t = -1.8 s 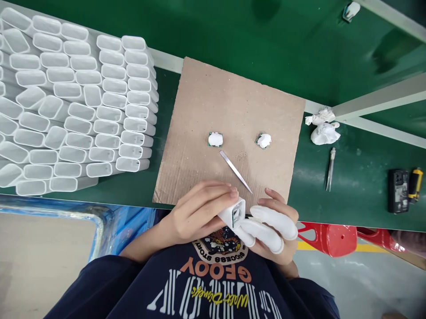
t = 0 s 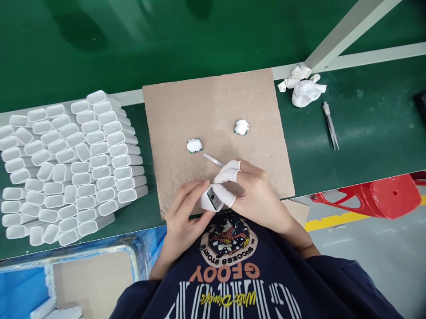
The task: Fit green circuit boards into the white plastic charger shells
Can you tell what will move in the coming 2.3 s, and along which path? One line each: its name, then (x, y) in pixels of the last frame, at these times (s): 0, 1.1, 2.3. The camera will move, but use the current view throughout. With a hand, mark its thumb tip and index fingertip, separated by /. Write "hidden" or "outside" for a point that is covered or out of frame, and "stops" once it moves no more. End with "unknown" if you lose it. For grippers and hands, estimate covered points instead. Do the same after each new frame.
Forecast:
left hand: (211, 200)/(212, 183) (214, 206)/(202, 189) (214, 208)/(206, 187)
right hand: (219, 183)/(216, 186) (226, 191)/(220, 195) (219, 185)/(217, 183)

